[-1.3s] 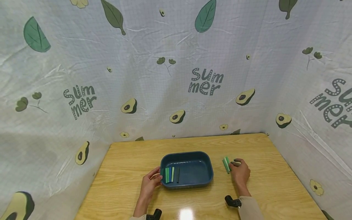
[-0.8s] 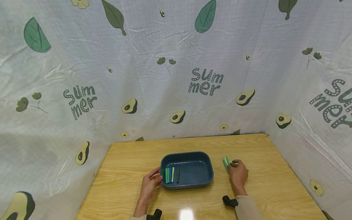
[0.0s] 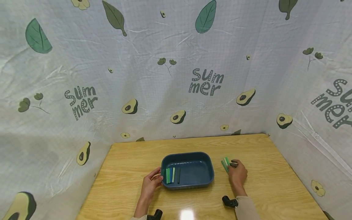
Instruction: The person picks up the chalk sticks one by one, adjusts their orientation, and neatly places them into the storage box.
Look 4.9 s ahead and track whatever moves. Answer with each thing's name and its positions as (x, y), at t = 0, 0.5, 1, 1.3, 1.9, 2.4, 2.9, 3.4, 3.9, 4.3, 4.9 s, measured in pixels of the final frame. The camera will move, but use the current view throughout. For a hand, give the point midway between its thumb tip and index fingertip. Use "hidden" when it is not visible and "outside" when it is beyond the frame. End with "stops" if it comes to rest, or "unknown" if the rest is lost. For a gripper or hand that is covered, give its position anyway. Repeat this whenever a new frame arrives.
bright green chalk stick: (229, 163) (229, 163) (230, 164) (227, 163) (226, 160) (218, 158) (208, 158) (200, 161) (194, 164) (190, 168) (186, 172)
right hand: (228, 163) (230, 163) (228, 163) (227, 163) (225, 158) (218, 156) (208, 156) (199, 159) (193, 163) (188, 167) (184, 171)

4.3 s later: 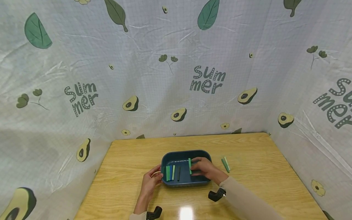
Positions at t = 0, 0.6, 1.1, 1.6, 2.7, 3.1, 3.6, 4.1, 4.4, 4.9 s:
bright green chalk stick: (190, 166) (186, 170) (182, 175) stops
right hand: (189, 165) (185, 169) (185, 168) (192, 162) (217, 156) (223, 157) (228, 157) (230, 160) (229, 161) (227, 161)

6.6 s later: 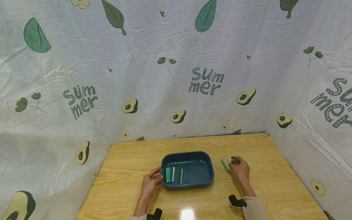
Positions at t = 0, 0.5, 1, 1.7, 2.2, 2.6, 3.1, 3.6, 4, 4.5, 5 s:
pale yellow-green chalk stick: (230, 162) (228, 163) (224, 161) (214, 158) (203, 160) (195, 163) (190, 167) (186, 172) (185, 175) stops
right hand: (229, 160) (226, 160) (224, 157) (213, 154) (202, 156) (195, 159) (188, 164) (185, 170) (185, 170) (186, 166) (194, 161)

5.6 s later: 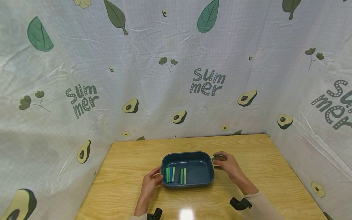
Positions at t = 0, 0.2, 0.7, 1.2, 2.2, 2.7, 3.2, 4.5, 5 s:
right hand: (211, 157) (216, 156) (223, 156) (227, 157) (226, 163) (226, 163) (225, 164) (223, 161) (223, 158)

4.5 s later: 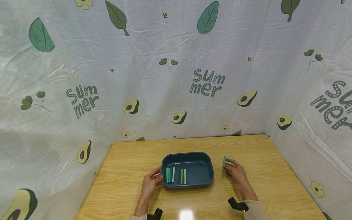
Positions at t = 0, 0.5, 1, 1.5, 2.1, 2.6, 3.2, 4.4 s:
muted green chalk stick: (224, 165) (224, 162) (221, 159) (217, 157) (208, 156) (200, 160) (193, 164) (190, 173)
right hand: (223, 162) (223, 158) (221, 155) (217, 153) (207, 153) (199, 156) (192, 161) (188, 170)

